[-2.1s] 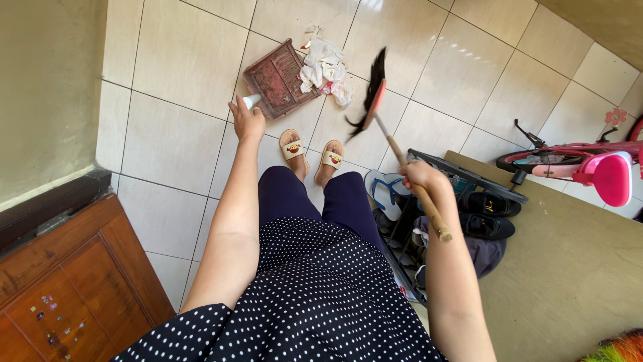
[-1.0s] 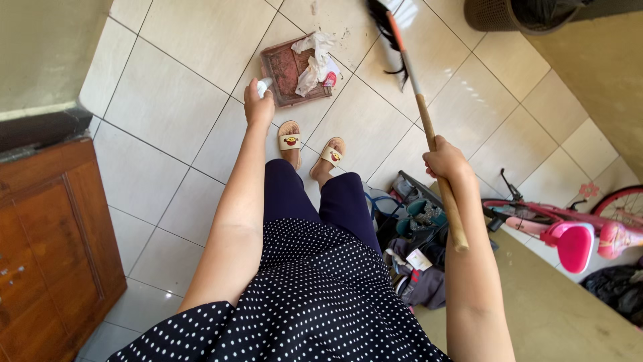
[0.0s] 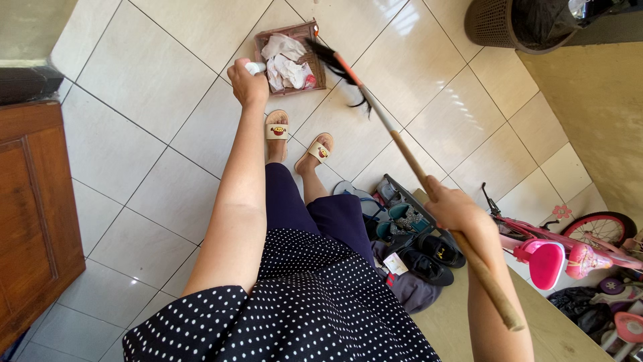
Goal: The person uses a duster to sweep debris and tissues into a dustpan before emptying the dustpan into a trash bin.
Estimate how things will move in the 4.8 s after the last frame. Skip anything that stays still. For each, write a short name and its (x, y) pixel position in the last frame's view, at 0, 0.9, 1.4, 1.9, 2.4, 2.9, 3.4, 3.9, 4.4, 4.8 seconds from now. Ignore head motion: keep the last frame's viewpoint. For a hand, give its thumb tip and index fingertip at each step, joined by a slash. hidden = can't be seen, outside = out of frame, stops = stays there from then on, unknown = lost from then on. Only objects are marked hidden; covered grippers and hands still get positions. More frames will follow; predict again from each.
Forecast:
broom with wooden handle and black bristles: (388, 125) (388, 79) (378, 102) (395, 105) (364, 104) (374, 97) (335, 125) (260, 81) (305, 103) (279, 93)
pink dustpan with long white handle: (288, 60) (279, 61) (277, 55) (285, 52) (272, 42) (262, 47) (243, 3) outside (245, 1) outside
pile of crumpled white tissues and wrappers: (287, 62) (281, 66) (274, 63) (279, 61) (265, 50) (259, 58) (246, 16) (240, 7) (247, 14) (242, 7)
left hand: (257, 74)/(248, 62) (252, 76)/(244, 65) (249, 68)/(242, 59) (252, 72)/(247, 65) (227, 60)/(220, 51) (211, 43)/(201, 36) (220, 15)/(210, 1) (219, 8)/outside (219, 6)/outside (217, 5)/outside
right hand: (427, 205)/(427, 181) (410, 144)/(408, 126) (418, 182)/(418, 151) (409, 170)/(410, 151) (385, 190)/(386, 165) (364, 179)/(375, 162) (306, 179)/(313, 174) (246, 164)/(257, 147) (275, 158)/(289, 148) (261, 177)/(276, 158)

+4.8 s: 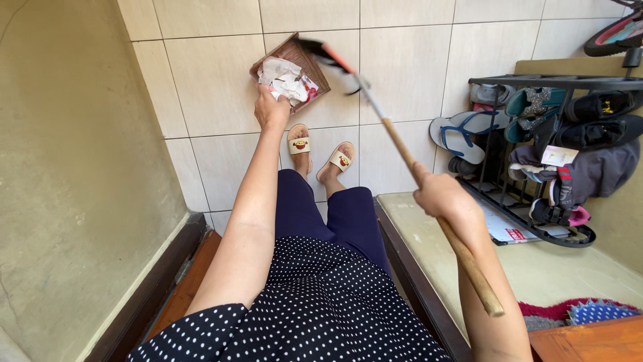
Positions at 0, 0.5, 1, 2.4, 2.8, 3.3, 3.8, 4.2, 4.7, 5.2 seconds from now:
broom with wooden handle and black bristles: (382, 117) (356, 119) (379, 102) (375, 133) (361, 42) (328, 85) (292, 54) (255, 143) (297, 87) (260, 91)
pink dustpan with long white handle: (289, 75) (283, 72) (287, 69) (230, 57) (208, 22) (158, 20) (125, 71) (113, 79) (77, 109) (48, 132)
pile of crumpled white tissues and wrappers: (284, 79) (277, 77) (282, 74) (227, 66) (210, 26) (154, 17) (120, 61) (110, 74) (73, 109) (47, 133)
left hand: (281, 96)/(269, 90) (276, 95)/(263, 90) (277, 95)/(264, 90) (135, 74)/(132, 81) (65, 76)/(66, 83) (9, 88)/(15, 96) outside outside outside outside
right hand: (424, 193)/(418, 168) (401, 189)/(393, 164) (398, 170)/(398, 147) (401, 162)/(402, 157) (391, 109)/(388, 95) (355, 101)/(358, 97) (350, 97)/(344, 82) (301, 122)/(297, 132) (348, 58)/(342, 68) (275, 113)/(272, 120)

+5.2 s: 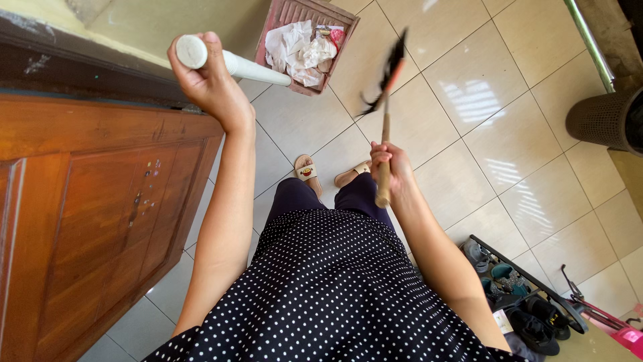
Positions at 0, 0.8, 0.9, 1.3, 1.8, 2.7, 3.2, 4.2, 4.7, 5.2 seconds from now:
broom with wooden handle and black bristles: (386, 121) (347, 124) (366, 112) (338, 95) (300, 84) (389, 16) (352, 63) outside (435, 103) (437, 78)
pink dustpan with long white handle: (301, 52) (225, 59) (215, 59) (203, 72) (197, 59) outside outside outside outside outside
pile of crumpled white tissues and wrappers: (300, 52) (224, 59) (214, 62) (200, 76) (196, 64) (250, 4) outside outside outside outside
left hand: (208, 37)/(201, 38) (113, 47)/(102, 48) (99, 52)/(90, 54) (80, 54)/(72, 59) (66, 58)/(59, 65) outside outside outside outside outside
right hand: (382, 140)/(375, 142) (381, 132)/(366, 131) (386, 126)/(376, 126) (342, 124)/(335, 126) (327, 84)/(317, 89) (389, 43)/(381, 42) (392, 70)/(375, 73) (420, 19)/(415, 18) (420, 87)/(418, 87) (418, 51)/(415, 53)

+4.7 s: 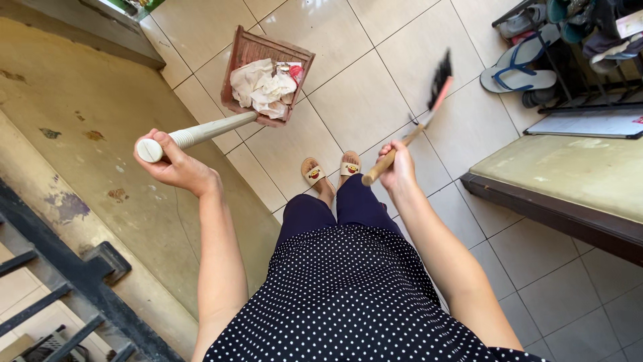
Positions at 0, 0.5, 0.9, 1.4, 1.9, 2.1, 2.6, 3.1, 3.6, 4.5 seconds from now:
broom with wooden handle and black bristles: (417, 131) (390, 93) (320, 51) (421, 105) (391, 129) (360, 103) (447, 150) (438, 157) (390, 77) (399, 28)
pink dustpan with long white handle: (266, 82) (281, 73) (267, 79) (287, 63) (316, 76) (317, 83) (344, 78) (362, 80) (333, 67) (333, 34)
pile of crumpled white tissues and wrappers: (264, 86) (281, 80) (266, 83) (285, 67) (313, 80) (314, 87) (340, 82) (359, 83) (330, 72) (331, 42)
left hand: (154, 136)/(150, 137) (173, 117)/(167, 120) (171, 119)/(161, 124) (175, 106)/(173, 110) (188, 97)/(188, 101) (193, 95)/(192, 100) (236, 80)/(231, 84) (248, 79)/(243, 82) (234, 71)/(229, 77) (229, 65)/(228, 73)
right hand: (392, 142)/(391, 146) (354, 110)/(355, 113) (321, 70)/(322, 74) (377, 133)/(379, 138) (347, 147)/(350, 148) (346, 126)/(346, 129) (414, 161)/(412, 168) (409, 145)/(410, 149) (387, 101)/(386, 105) (394, 63)/(397, 68)

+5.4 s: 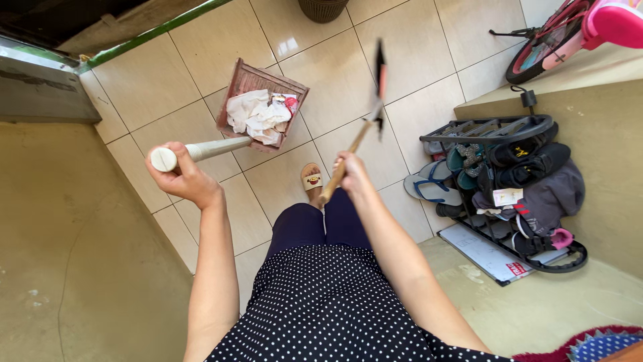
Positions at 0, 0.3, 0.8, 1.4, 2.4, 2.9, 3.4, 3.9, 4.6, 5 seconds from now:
broom with wooden handle and black bristles: (366, 125) (335, 118) (432, 124) (461, 62) (389, 69) (318, 102) (361, 107) (297, 92) (272, 58) (255, 38)
pink dustpan with long white handle: (261, 109) (258, 120) (312, 77) (353, 35) (279, 88) (232, 142) (218, 135) (217, 151) (197, 106) (203, 77)
pile of crumpled white tissues and wrappers: (259, 115) (254, 125) (309, 83) (351, 41) (278, 95) (233, 148) (219, 142) (218, 157) (200, 110) (207, 84)
left hand: (172, 143)/(171, 149) (177, 132)/(173, 139) (215, 97)/(212, 103) (266, 72)/(262, 78) (215, 140)/(214, 146) (176, 180)/(175, 186) (158, 185)/(158, 189) (151, 181)/(148, 186) (143, 150)/(144, 157) (169, 153)/(168, 161)
right hand: (338, 152)/(341, 156) (336, 141)/(337, 145) (417, 121)/(419, 125) (444, 49)/(445, 51) (383, 108)/(384, 111) (327, 127)/(331, 129) (333, 132)/(334, 134) (296, 113)/(299, 117) (234, 1)/(240, 23) outside

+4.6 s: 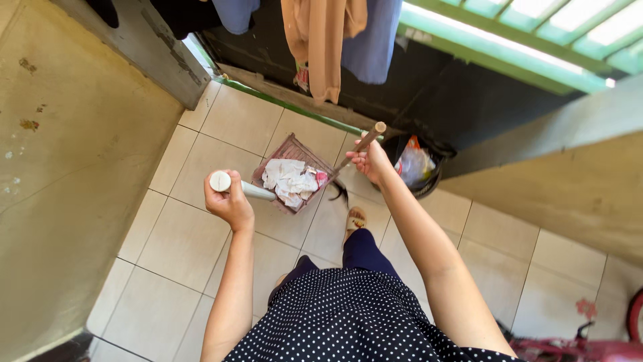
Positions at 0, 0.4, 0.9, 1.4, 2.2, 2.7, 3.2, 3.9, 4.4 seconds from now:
broom with wooden handle and black bristles: (347, 161) (348, 142) (350, 132) (346, 121) stops
pink dustpan with long white handle: (291, 177) (312, 166) (321, 178) (307, 177) (421, 209) (490, 207) (496, 204) (473, 194) (519, 213)
pile of crumpled white tissues and wrappers: (290, 181) (310, 171) (320, 184) (305, 184) (418, 213) (486, 212) (496, 207) (477, 197) (521, 210)
left hand: (233, 172)/(228, 175) (246, 188)/(240, 191) (262, 215)/(254, 219) (260, 209)/(250, 212) (348, 217)/(329, 213) (467, 209)/(447, 209) (453, 195)/(440, 202) (477, 179)/(465, 186) (572, 184)/(549, 178)
right hand: (365, 134)/(356, 144) (372, 90)/(355, 104) (364, 83)/(361, 84) (364, 134)/(362, 127) (359, 236)/(372, 209) (432, 223)/(415, 223) (438, 223)/(432, 225) (442, 213)/(430, 215) (466, 213)/(475, 203)

